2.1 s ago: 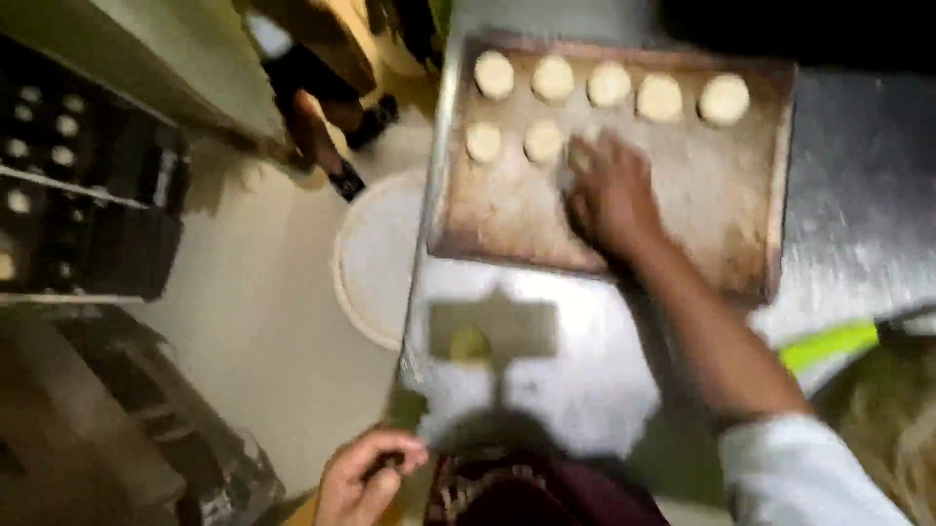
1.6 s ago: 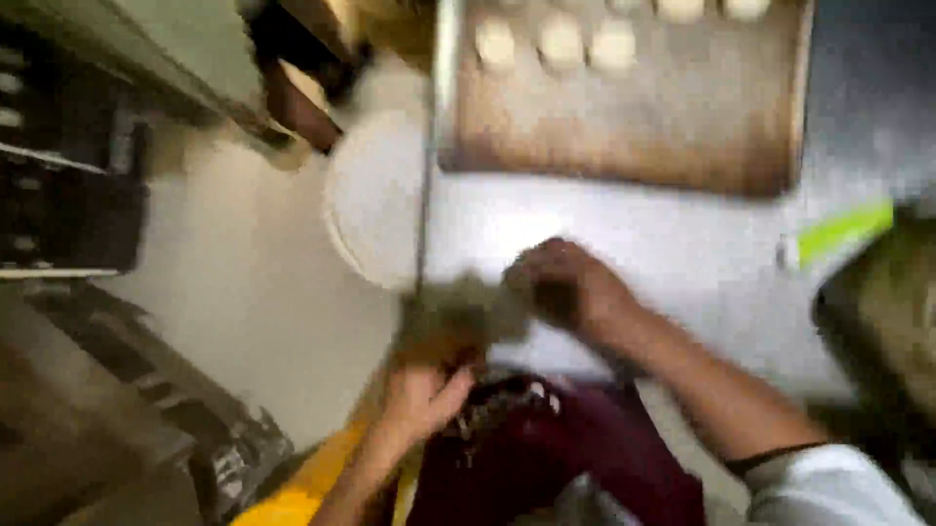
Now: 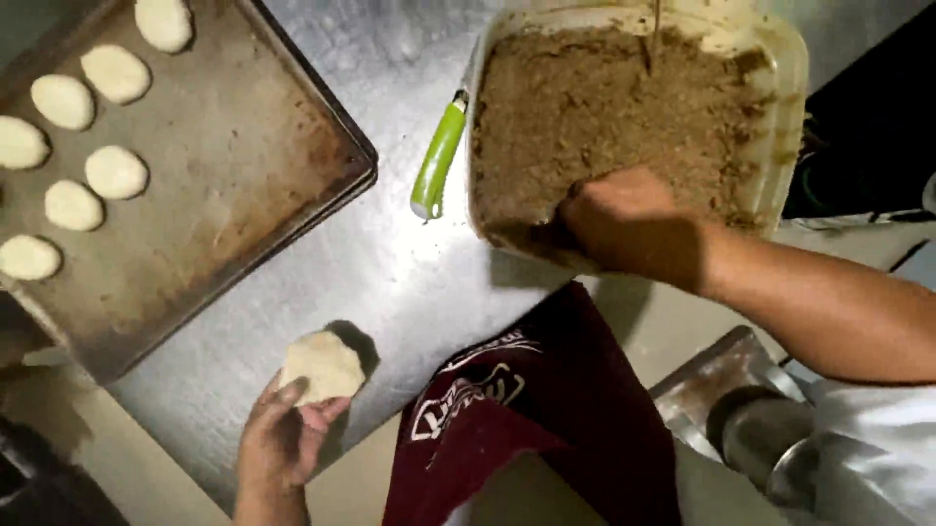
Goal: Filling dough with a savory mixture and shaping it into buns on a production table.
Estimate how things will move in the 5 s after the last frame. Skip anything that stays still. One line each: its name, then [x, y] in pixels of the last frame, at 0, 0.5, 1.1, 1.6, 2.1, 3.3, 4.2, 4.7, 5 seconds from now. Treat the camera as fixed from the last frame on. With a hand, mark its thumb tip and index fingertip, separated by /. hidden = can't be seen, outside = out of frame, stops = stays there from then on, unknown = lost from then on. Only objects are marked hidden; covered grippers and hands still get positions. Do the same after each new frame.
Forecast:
pale dough piece: [322, 367] [287, 360] [397, 296] [541, 253] [470, 314] [413, 307] [334, 288] [392, 291] [161, 145]
metal spoon: hidden [598, 167] [573, 225] [596, 264] [616, 237] stops
left hand: [303, 389]/[316, 350] [281, 375]/[284, 351] [395, 329]/[394, 293] [533, 303]/[545, 255] [452, 344]/[467, 292] [410, 325]/[404, 314] [317, 371]/[299, 336] [207, 400]/[208, 386] [206, 399]/[211, 383]
right hand: [582, 223]/[612, 226] [643, 210]/[634, 194] [612, 237]/[610, 250] [644, 283]/[625, 266] [497, 294]/[481, 281] [418, 313]/[417, 310] [326, 305]/[305, 289] [366, 319]/[345, 288] [141, 198]/[101, 158]

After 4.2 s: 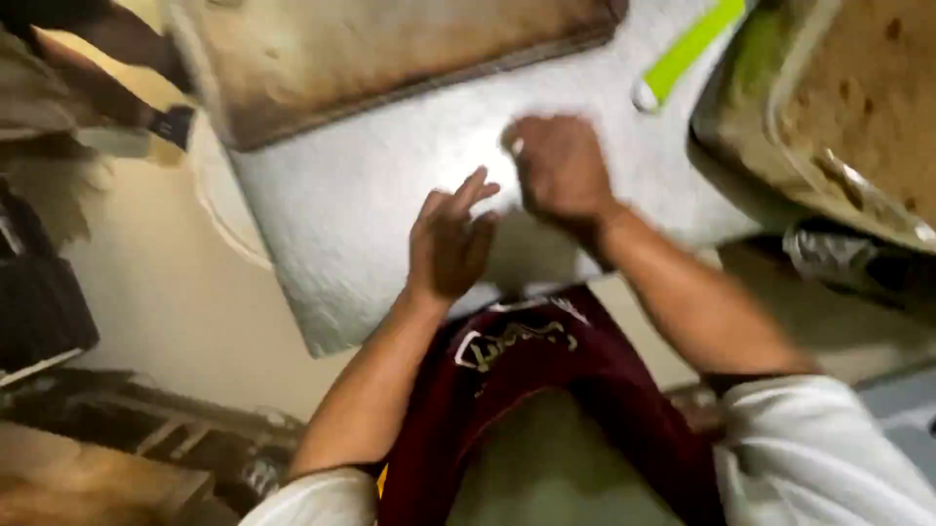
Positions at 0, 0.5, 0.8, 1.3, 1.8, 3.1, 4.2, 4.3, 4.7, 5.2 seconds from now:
pale dough piece: [519, 146] [602, 167] outside outside stops
pale dough piece: hidden hidden hidden hidden hidden [513, 209] [540, 203] [535, 200] [544, 216] [510, 197]
metal spoon: [863, 187] [863, 187] [863, 187] [863, 187] [863, 187] [863, 187] [863, 187] [857, 181] [836, 159] [776, 157]
left hand: [493, 215]/[485, 175] [377, 200]/[384, 185] [372, 200]/[381, 185] [393, 201]/[397, 187] [486, 206]/[478, 197] [465, 233]/[453, 195] [530, 248]/[546, 209] [522, 207]/[519, 165] [532, 216]/[525, 186] [516, 204]/[510, 185]
right hand: [539, 148]/[524, 123] [580, 177]/[570, 138] outside outside outside [523, 225]/[521, 188] [595, 169]/[577, 153] [735, 173]/[733, 157] [875, 195]/[881, 192] [792, 180]/[798, 223]

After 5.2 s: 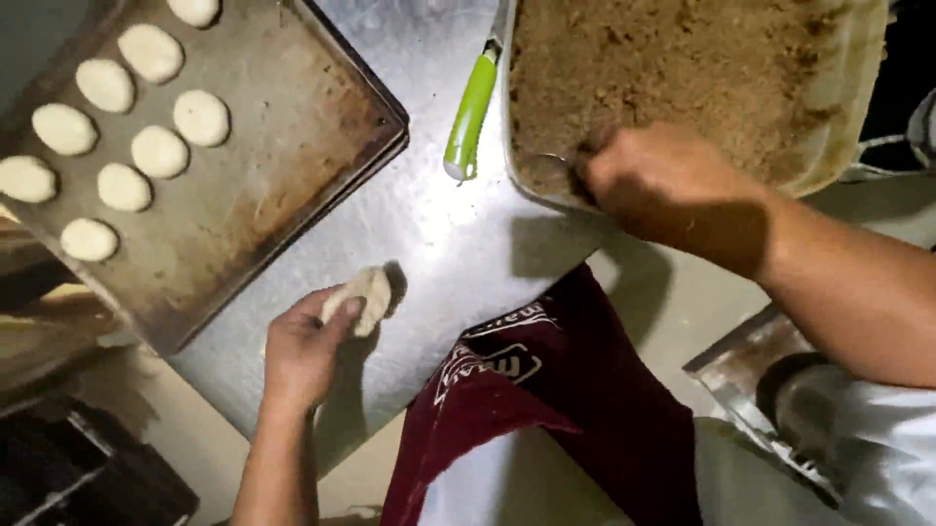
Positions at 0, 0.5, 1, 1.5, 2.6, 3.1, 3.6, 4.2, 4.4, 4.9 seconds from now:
pale dough piece: [360, 300] [401, 240] [430, 220] [556, 175] [371, 351] [443, 286] [453, 296] [435, 311] [461, 305] [243, 66]
metal spoon: [567, 162] [605, 131] [590, 167] [630, 172] hidden [624, 183] hidden hidden hidden hidden
left hand: [361, 307]/[361, 285] [395, 253]/[394, 226] [441, 240]/[428, 202] [526, 176]/[550, 154] [351, 432]/[318, 346] [428, 301]/[424, 301] [441, 290]/[441, 280] [225, 416]/[175, 396] [173, 412]/[123, 396] [144, 406]/[119, 391]
right hand: [586, 179]/[615, 212] [651, 157]/[645, 161] [629, 176]/[618, 171] [684, 176]/[660, 164] [373, 387]/[350, 377] [450, 297]/[440, 291] [446, 282]/[405, 251] [406, 302]/[381, 273] [449, 313]/[441, 299] [242, 252]/[221, 240]

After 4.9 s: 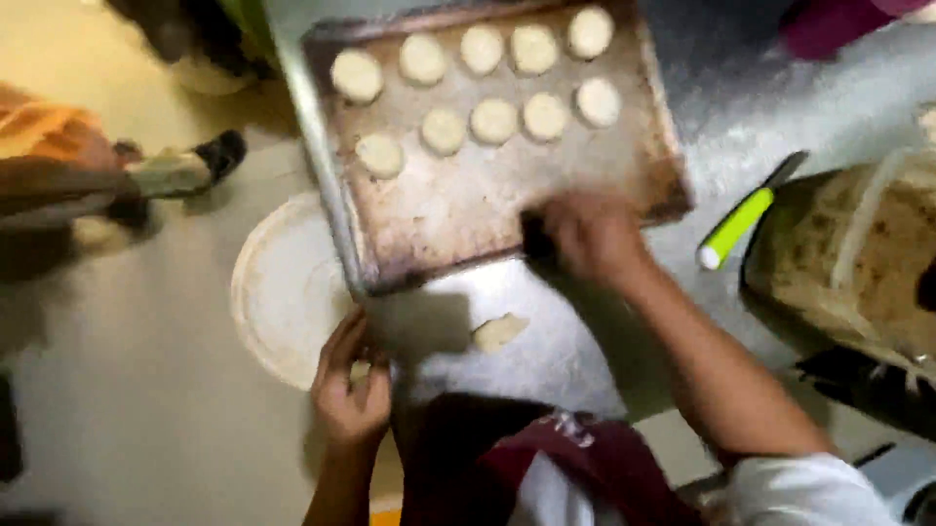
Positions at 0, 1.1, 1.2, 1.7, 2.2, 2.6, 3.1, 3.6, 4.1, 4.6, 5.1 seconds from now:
pale dough piece: [499, 332] [587, 320] [584, 330] [617, 329] [618, 334] [602, 306] [628, 314] [782, 296] [792, 320] [672, 343] [713, 370]
metal spoon: hidden hidden hidden hidden [858, 287] [858, 278] [846, 302] [924, 311] [901, 316] [896, 329] [896, 329]
left hand: [375, 346]/[365, 319] [620, 390]/[624, 351] [616, 396]/[627, 352] [631, 367]/[630, 318] [642, 341]/[636, 339] [653, 324]/[630, 295] [675, 312]/[662, 312] [828, 307]/[807, 288] [823, 344]/[834, 312] [683, 384]/[675, 336] [735, 405]/[734, 364]
right hand: [538, 238]/[527, 219] [658, 294]/[644, 263] [615, 283]/[599, 258] [883, 311]/[873, 296] [892, 313]/[918, 306] [925, 303]/[905, 288] [932, 336]/[898, 328] outside outside [757, 345]/[750, 335] [753, 397]/[759, 387]

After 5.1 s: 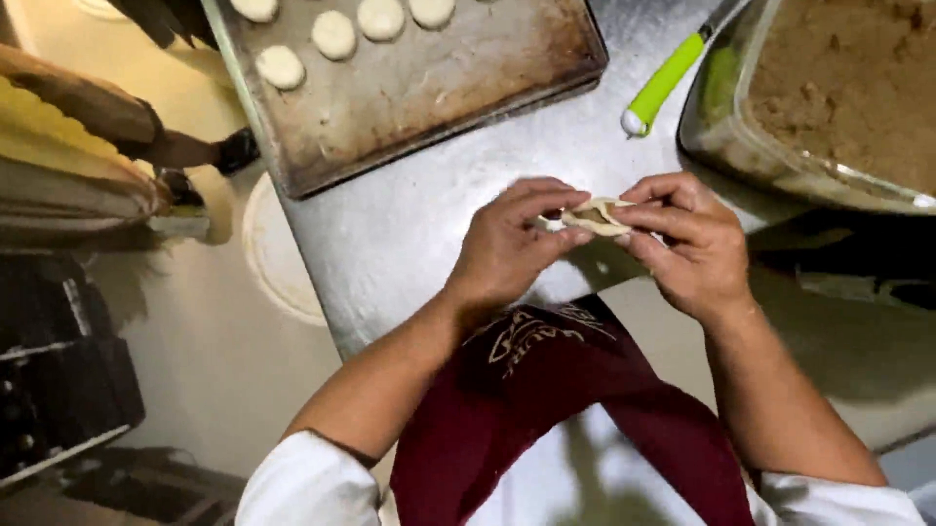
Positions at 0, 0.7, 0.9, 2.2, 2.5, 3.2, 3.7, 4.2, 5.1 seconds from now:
pale dough piece: [595, 218] [593, 224] [633, 228] [850, 190] [664, 198] [539, 205] [533, 230] [527, 226] [517, 220]
left hand: [588, 235]/[585, 191] [584, 224]/[584, 200] [606, 187]/[595, 166] [830, 171]/[874, 60] [682, 204]/[676, 165] [538, 214]/[538, 204] [534, 222]/[538, 228] [538, 206]/[534, 179] [511, 226]/[490, 170]
right hand: [616, 230]/[613, 213] [617, 226]/[605, 218] [661, 230]/[656, 217] [903, 204]/[924, 202] [689, 205]/[698, 192] [553, 218]/[544, 205] [555, 241]/[538, 230] [567, 144]/[565, 157] [522, 219]/[501, 175]

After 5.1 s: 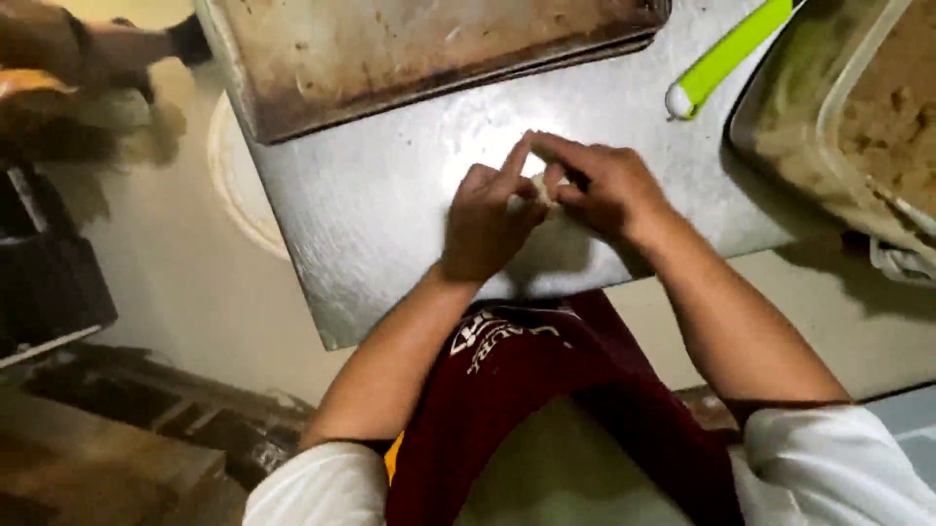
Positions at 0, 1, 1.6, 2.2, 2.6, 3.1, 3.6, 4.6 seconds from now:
pale dough piece: [543, 190] [542, 191] [550, 170] [559, 144] [301, 73] [278, 16] stops
left hand: [537, 200]/[525, 132] [518, 239]/[518, 211] [507, 354]/[526, 350] [332, 345]/[326, 318] [237, 193]/[197, 142] [456, 188]/[497, 135] outside outside
right hand: [553, 195]/[536, 137] [549, 212]/[540, 197] [450, 146]/[446, 134] [564, 162]/[545, 125] [336, 117]/[306, 69] [822, 334]/[745, 301] outside outside

